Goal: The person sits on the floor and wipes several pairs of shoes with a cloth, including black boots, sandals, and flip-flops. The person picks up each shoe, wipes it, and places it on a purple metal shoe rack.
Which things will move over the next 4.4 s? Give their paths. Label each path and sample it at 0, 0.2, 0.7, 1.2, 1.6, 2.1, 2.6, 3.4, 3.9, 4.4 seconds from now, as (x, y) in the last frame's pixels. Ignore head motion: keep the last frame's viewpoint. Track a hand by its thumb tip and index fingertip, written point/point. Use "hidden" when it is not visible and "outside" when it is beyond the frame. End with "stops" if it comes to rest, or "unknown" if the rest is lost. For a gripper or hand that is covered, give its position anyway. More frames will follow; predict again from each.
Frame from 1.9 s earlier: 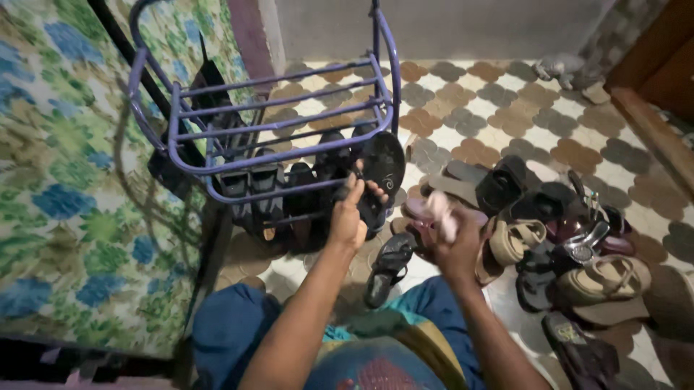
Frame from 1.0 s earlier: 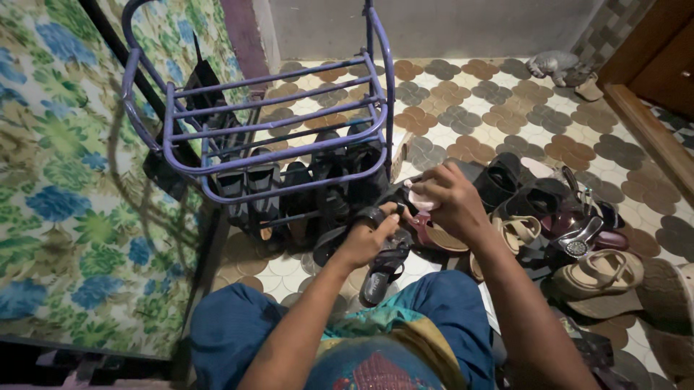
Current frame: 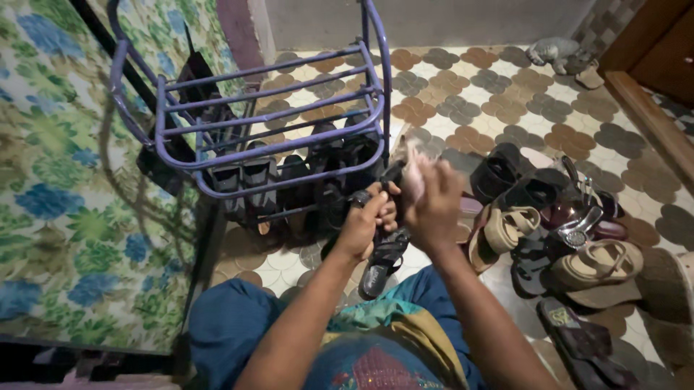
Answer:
pale pink cloth: (413, 171) (411, 195) (412, 197) (429, 212) (353, 214) (366, 198) (362, 200) (421, 167) (360, 221) (376, 161)
black toe-loop sandal with swirl pattern: (367, 200) (368, 203) (364, 201) (366, 214) (321, 226) (336, 215) (349, 222) (343, 164) (345, 142) (362, 198)
left hand: (385, 194)/(394, 193) (386, 198)/(395, 199) (379, 194)/(393, 202) (389, 217)/(398, 218) (403, 235)/(406, 212) (388, 241)/(390, 233) (384, 244)/(388, 230) (302, 140)/(322, 128) (307, 141)/(326, 137) (327, 158)/(380, 147)
right hand: (416, 192)/(424, 165) (398, 222)/(400, 204) (415, 221)/(419, 195) (432, 223)/(424, 205) (369, 223)/(364, 204) (376, 211)/(368, 195) (375, 223)/(362, 202) (431, 167)/(429, 152) (368, 242)/(360, 224) (393, 189)/(392, 169)

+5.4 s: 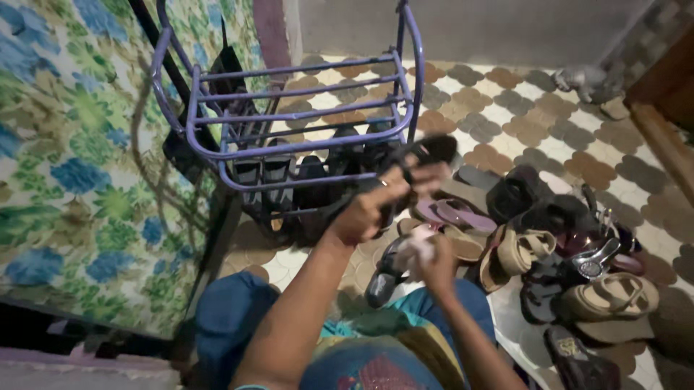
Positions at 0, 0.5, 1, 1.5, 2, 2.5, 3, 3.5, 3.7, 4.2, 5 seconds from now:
pale pink cloth: (415, 249) (412, 188) (379, 268) (396, 254) (418, 262) (442, 155) (391, 212) (421, 146) (451, 164) (361, 135) (349, 145)
black toe-loop sandal with swirl pattern: (393, 177) (382, 206) (395, 170) (416, 173) (387, 190) (402, 213) (399, 205) (390, 189) (361, 162) (327, 125) (329, 127)
left hand: (400, 186)/(425, 157) (428, 210)/(435, 178) (390, 178)/(386, 147) (411, 218)/(416, 200) (362, 160)/(354, 154) (383, 166)/(372, 163) (387, 168)/(381, 163) (351, 141)/(347, 144) (311, 125)/(310, 134) (283, 96)/(279, 102) (293, 105)/(288, 118)
right hand: (422, 240)/(431, 229) (419, 214)/(427, 193) (386, 236)/(394, 230) (410, 225)/(414, 217) (413, 235)/(418, 215) (438, 174)/(454, 161) (418, 222)/(401, 214) (449, 165)/(448, 158) (464, 170)/(468, 155) (366, 155)/(360, 131) (360, 175)/(336, 151)

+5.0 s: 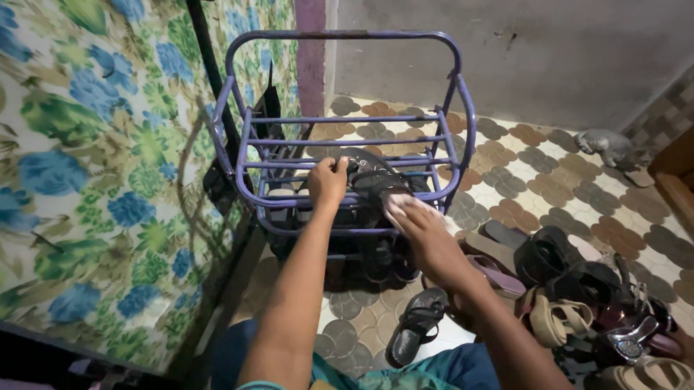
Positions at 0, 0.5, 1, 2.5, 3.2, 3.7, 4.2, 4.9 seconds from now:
pale pink cloth: (406, 207) (368, 162) (423, 220) (386, 118) (429, 159) (415, 201) (367, 159) (430, 228)
black toe-loop sandal with swirl pattern: (377, 182) (378, 180) (381, 182) (387, 200) (388, 195) (381, 181) (389, 186) (387, 183)
left hand: (346, 158)/(338, 169) (343, 160)/(336, 166) (344, 156)/(336, 163) (353, 156)/(343, 158) (349, 156)/(340, 162) (350, 157)/(341, 164) (346, 158)/(341, 160) (351, 153)/(343, 156)
right hand: (414, 237)/(393, 211) (349, 212)/(368, 186) (424, 249)/(411, 227) (392, 140)/(382, 130) (426, 167)/(432, 149) (386, 262)/(405, 202) (366, 228)/(359, 182) (449, 272)/(427, 252)

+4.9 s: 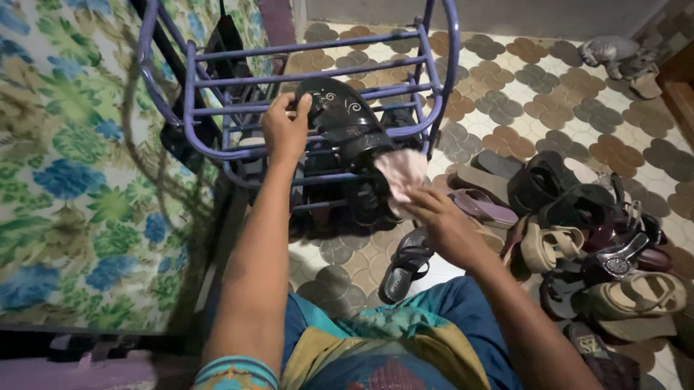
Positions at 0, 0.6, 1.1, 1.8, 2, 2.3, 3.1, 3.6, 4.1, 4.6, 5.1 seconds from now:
pale pink cloth: (403, 175) (384, 187) (412, 119) (357, 120) (376, 115) (309, 103) (306, 106) (318, 106) (310, 114) (310, 139) (321, 136)
black toe-loop sandal with swirl pattern: (354, 128) (352, 129) (356, 141) (351, 140) (356, 142) (358, 155) (358, 166) (356, 160) (353, 164) (345, 141) (356, 128)
left hand: (308, 96)/(300, 99) (309, 97)/(300, 102) (311, 97)/(302, 99) (304, 100)/(297, 105) (307, 101)/(298, 103) (306, 101)/(299, 105) (312, 108)/(305, 83) (302, 103)/(306, 86) (294, 125)/(297, 112) (320, 173)/(321, 144) (340, 170)/(329, 144)
right hand: (425, 222)/(400, 202) (378, 204)/(382, 169) (402, 129)/(414, 109) (368, 131)/(354, 120) (382, 114)/(376, 106) (333, 106)/(308, 92) (324, 121)/(313, 87) (338, 131)/(343, 129) (335, 135)/(339, 128) (343, 121)/(344, 125) (345, 182)/(381, 130)

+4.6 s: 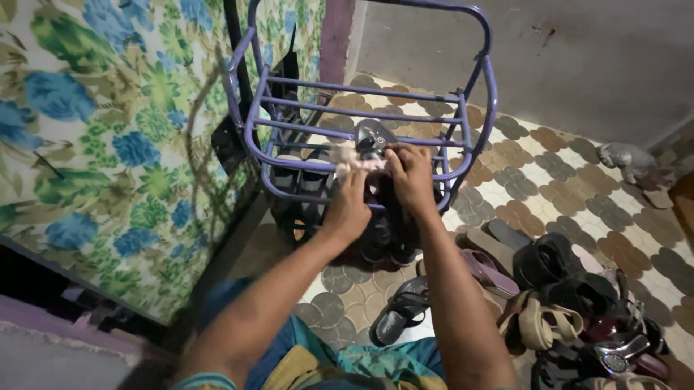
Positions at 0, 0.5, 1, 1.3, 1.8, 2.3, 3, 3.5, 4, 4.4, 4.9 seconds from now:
pale pink cloth: (356, 164) (362, 165) (396, 235) (386, 251) (424, 280) (452, 288) (477, 277) (421, 210) (445, 280) (428, 178) (439, 174)
black toe-loop sandal with swirl pattern: (384, 173) (395, 165) (421, 234) (391, 287) (360, 291) stops
black toe-loop sandal with swirl pattern: (401, 311) (401, 311) (401, 311) (401, 311) (401, 311) (443, 258) (451, 229) (456, 266) (444, 265) (427, 141) (353, 145)
left hand: (357, 195)/(364, 171) (371, 198)/(367, 173) (392, 247)/(396, 232) (376, 259)/(375, 250) (417, 298)/(418, 294) (405, 266)/(410, 270) (410, 261)/(389, 219) (416, 288)/(435, 287) (384, 256)/(409, 242) (381, 148)/(383, 122) (405, 164)/(402, 145)
right hand: (390, 155)/(388, 159) (379, 208)/(422, 170) (420, 255)/(438, 242) (381, 298)/(396, 294) (432, 284)/(433, 277) (484, 283)/(463, 275) (491, 280)/(482, 279) (427, 218)/(429, 201) (441, 284)/(445, 264) (419, 187)/(432, 166) (385, 163)/(396, 147)

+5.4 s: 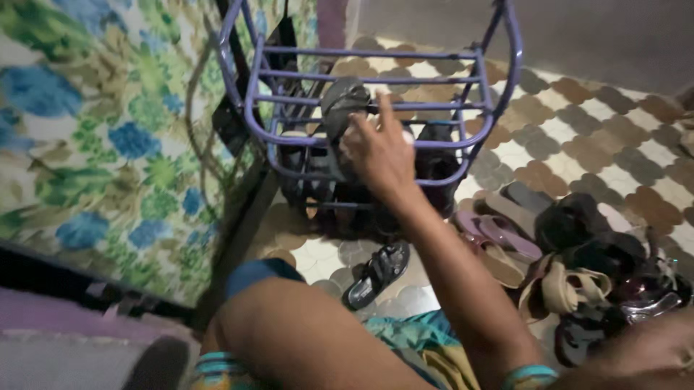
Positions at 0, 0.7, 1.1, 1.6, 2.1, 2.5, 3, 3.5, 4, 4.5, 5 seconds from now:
pale pink cloth: (406, 138) (398, 110) (359, 74) (342, 120) (382, 94) (383, 94) (388, 82) (349, 90) (390, 115) (386, 92) (376, 108)
black toe-loop sandal with swirl pattern: (345, 119) (341, 94) (364, 123) (371, 141) (372, 131) (374, 140) (375, 136) (371, 129) (376, 110) (387, 111) (381, 104)
left hand: (613, 350)/(661, 298) (359, 146)/(348, 110) (360, 151)/(355, 125) (360, 158)/(356, 134) (360, 155)/(356, 131) (354, 153)/(357, 127) (355, 150)/(355, 115) (356, 133)/(355, 114) (375, 138)/(361, 115) (369, 123)/(372, 102) (367, 113)/(363, 100)
right hand: (344, 149)/(352, 119) (393, 98)/(391, 104) (356, 101)/(343, 66) (363, 108)/(353, 103) (397, 96)/(395, 87) (385, 102)/(395, 87) (377, 108)/(380, 86) (374, 107)/(380, 89) (398, 135)/(399, 127) (373, 121)/(371, 102) (371, 151)/(373, 138)

